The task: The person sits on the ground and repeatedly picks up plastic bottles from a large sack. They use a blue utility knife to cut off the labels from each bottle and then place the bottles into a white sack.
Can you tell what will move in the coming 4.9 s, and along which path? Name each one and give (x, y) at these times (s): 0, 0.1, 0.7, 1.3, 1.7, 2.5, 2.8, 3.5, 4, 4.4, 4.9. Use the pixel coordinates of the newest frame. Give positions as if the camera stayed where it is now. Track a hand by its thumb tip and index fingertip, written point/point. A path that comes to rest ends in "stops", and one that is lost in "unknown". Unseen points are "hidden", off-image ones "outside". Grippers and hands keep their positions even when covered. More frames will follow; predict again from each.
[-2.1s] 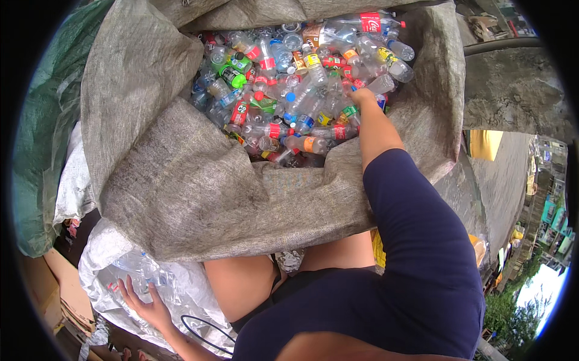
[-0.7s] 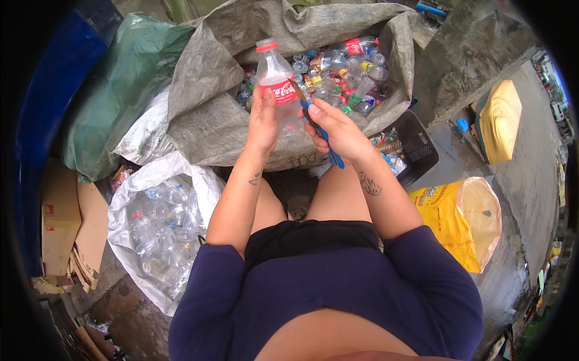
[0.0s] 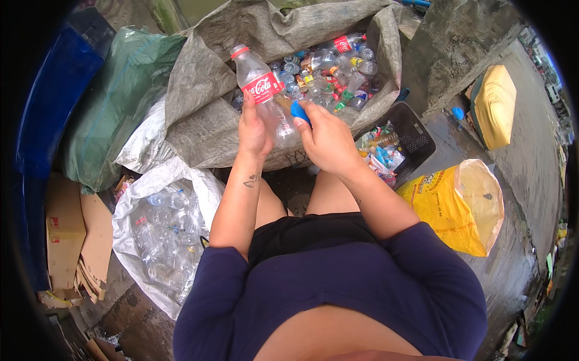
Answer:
blue utility knife: (297, 110) (297, 110) (326, 125) (326, 116) (326, 113) (321, 143) (331, 112) (399, 162) (400, 155) (358, 123) (379, 129)
clear Coca-Cola bottle: (264, 95) (268, 98) (283, 113) (297, 107) (303, 106) (292, 137) (295, 117) (272, 134) (306, 129) (340, 134) (129, 181)
red Coca-Cola label: (262, 88) (266, 91) (285, 95) (294, 102) (304, 105) (316, 121) (315, 108) (396, 150) (386, 153) hidden hidden
red bottle cap: (239, 51) (242, 54) (267, 64) (284, 64) (287, 73) (280, 92) (276, 87) (235, 97) (282, 103) hidden hidden
left hand: (241, 91)/(270, 79) (244, 93)/(272, 82) (272, 115)/(287, 98) (298, 123)/(287, 97) (277, 107)/(279, 102) (306, 113)/(307, 110) (307, 117)/(284, 103) (237, 126)/(256, 114) (295, 144)/(282, 123) (325, 150)/(325, 122) (141, 186)/(120, 186)
right hand: (300, 119)/(305, 101) (300, 120)/(303, 96) (316, 101)/(306, 83) (304, 107)/(307, 102) (301, 116)/(308, 107) (306, 125)/(306, 121) (309, 117)/(314, 115) (391, 153)/(393, 155) (395, 149)/(390, 152) (347, 123)/(360, 137) (365, 140)/(376, 146)

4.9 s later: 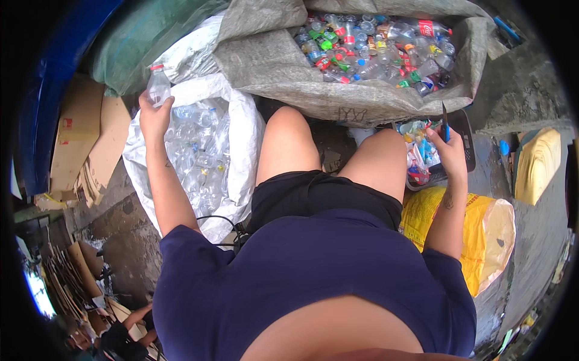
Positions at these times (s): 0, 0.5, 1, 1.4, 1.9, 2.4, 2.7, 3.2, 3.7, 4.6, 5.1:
blue utility knife: (445, 126) (266, 105) (231, 86) (257, 96) (257, 105) (256, 112) (406, 42) (434, 67) (432, 29) (370, 61) (399, 62)
clear Coca-Cola bottle: (158, 88) (159, 169) (159, 169) (159, 169) (159, 169) hidden hidden hidden hidden hidden hidden
white sack of clear bottles: (194, 155) (203, 160) (192, 164) (192, 165) (203, 164) (196, 163) (183, 157) stops
clear bottle with green neck ring: hidden hidden hidden hidden hidden hidden hidden (421, 82) (394, 21) (347, 47) (358, 72)
green bottle label: hidden hidden hidden hidden hidden hidden hidden (414, 78) (380, 9) (348, 36) (365, 59)
green bottle cap: hidden hidden hidden hidden hidden hidden hidden hidden outside outside (373, 22)
left hand: (171, 96)/(147, 92) (183, 236)/(190, 246) (163, 253)/(168, 255) (165, 252)/(164, 255) (202, 202)/(189, 184) (218, 159)/(202, 147) (195, 149)/(180, 136) (199, 113)/(191, 101) (308, 38)/(303, 25) (340, 30)/(348, 24) (354, 42)/(377, 51)
right hand: (428, 129)/(435, 140) (248, 112)/(259, 109) (229, 101)/(235, 95) (253, 108)/(258, 102) (252, 117)/(257, 111) (253, 126)/(262, 117) (398, 51)/(404, 49) (426, 70)/(438, 69) (415, 27)/(419, 36) (372, 71)/(361, 77) (376, 73)/(389, 66)

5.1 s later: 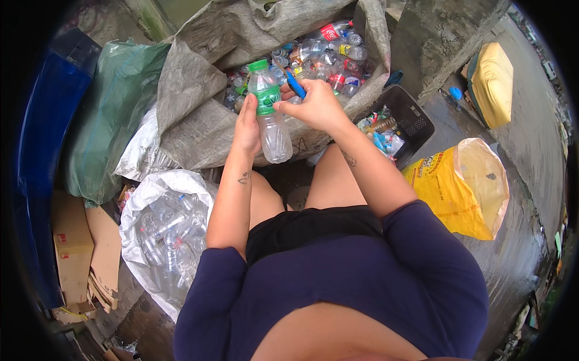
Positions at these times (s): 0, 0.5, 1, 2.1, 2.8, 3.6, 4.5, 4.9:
blue utility knife: (295, 86) (292, 86) (389, 64) (249, 85) (229, 112) (484, 138) (299, 104) (293, 116)
clear bottle with green neck ring: (270, 113) (275, 113) (269, 132) (218, 125) (218, 148) (171, 254) hidden hidden
green bottle label: (266, 100) (274, 107) (359, 60) hidden hidden hidden hidden hidden
green bottle cap: (258, 65) (271, 70) (279, 84) (221, 100) (376, 107) (480, 138) hidden hidden
left hand: (249, 92)/(275, 87) (292, 119)/(271, 88) (272, 141)/(281, 112) (224, 157)/(201, 130) (221, 182)/(206, 153) (159, 248)/(137, 254) (161, 183)/(146, 174) (156, 190)/(145, 185)
right hand: (279, 108)/(290, 94) (293, 104)/(300, 100) (377, 64)/(377, 65) (234, 93)/(238, 102) (221, 128)/(228, 124) (471, 140)/(482, 132) (305, 99)/(301, 101) (300, 111)/(297, 113)

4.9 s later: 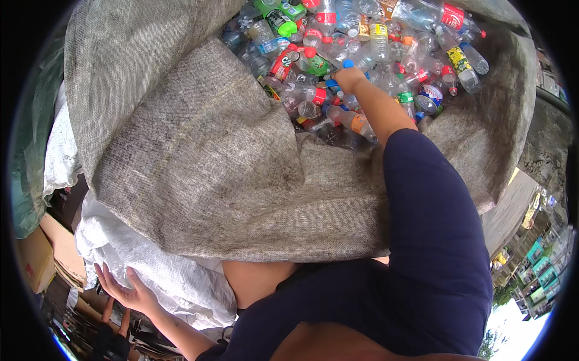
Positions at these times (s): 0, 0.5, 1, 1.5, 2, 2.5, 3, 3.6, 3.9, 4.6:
blue utility knife: (332, 83) (376, 51) (553, 216) (497, 318) (488, 334) (470, 309) (440, 135) (374, 99) (457, 137) (514, 294)
clear ribbed water bottle: (360, 63) (400, 52) (490, 215) (456, 318) (436, 342) (117, 290) (159, 299) stops
clear juice bottle with blue neck ring: (355, 122) (355, 122) (355, 122) (355, 122) (355, 122) (355, 122) (355, 122) (360, 110) (432, 88) (459, 318)
orange and white bottle label: (358, 124) (358, 124) (358, 124) (358, 124) (358, 124) (358, 124) (358, 124) (367, 112) (440, 125) hidden
blue bottle cap: hidden hidden hidden hidden hidden hidden hidden (327, 107) outside (492, 288)
left hand: (124, 268)/(104, 263) (137, 273)/(106, 269) (435, 221)/(496, 187) (403, 312)/(468, 278) (373, 348)/(434, 327) (127, 285)/(98, 275) (141, 297)/(114, 299) (143, 276)/(116, 267) (278, 225)/(210, 172) (431, 292)/(467, 293)
right hand: (345, 83)/(339, 82) (380, 58)/(381, 42) (538, 231)/(519, 216) (475, 325)/(495, 311) (481, 331)/(494, 336) (461, 311)/(471, 306) (437, 159)/(443, 138) (377, 116)/(381, 101) (435, 134)/(426, 116) (491, 315)/(483, 280)

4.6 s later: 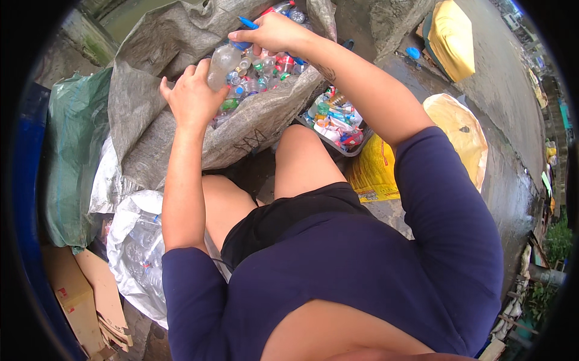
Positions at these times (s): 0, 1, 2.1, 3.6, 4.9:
blue utility knife: (248, 23) (308, 36) (323, 24) (236, 95) (254, 87)
clear juice bottle with blue neck ring: (224, 65) (267, 65) (217, 79) (187, 76) (203, 79)
orange and white bottle label: hidden (243, 94) (210, 106) (195, 81) (220, 85)
blue bottle cap: (241, 43) (296, 46) (324, 36) hidden hidden
left hand: (223, 84)/(209, 62) (260, 86)/(264, 61) (225, 94)/(212, 76) (171, 56)/(178, 56) (184, 68)/(203, 62)
right hand: (229, 41)/(257, 50) (303, 55)/(292, 38) (331, 46)/(328, 30) (237, 100)/(240, 91) (233, 78)/(236, 84)

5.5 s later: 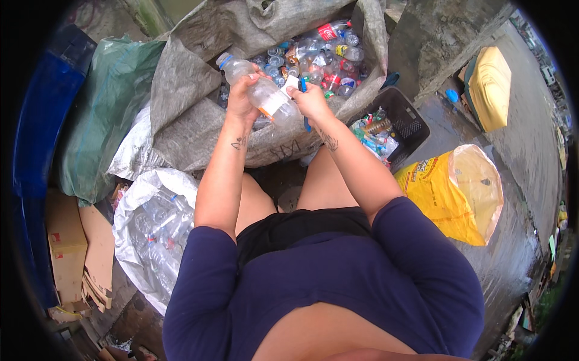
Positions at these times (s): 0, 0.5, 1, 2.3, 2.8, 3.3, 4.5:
blue utility knife: (304, 97) (387, 114) (410, 158) (260, 54) (276, 50) (292, 108) (307, 128)
clear juice bottle with blue neck ring: (259, 90) (194, 98) (164, 244) hidden hidden hidden hidden
orange and white bottle label: (279, 97) (365, 101) hidden hidden hidden hidden hidden
left hand: (252, 74)/(255, 65) (181, 80)/(179, 83) (137, 230)/(120, 241) (164, 148)/(153, 127) (237, 69)/(232, 65) (226, 60)/(225, 60) (246, 70)/(229, 65)
right hand: (287, 88)/(287, 88) (383, 96)/(384, 100) (404, 125)/(408, 141) (252, 66)/(249, 61) (251, 61)/(262, 53) (273, 108)/(272, 104) (268, 91)/(275, 107)

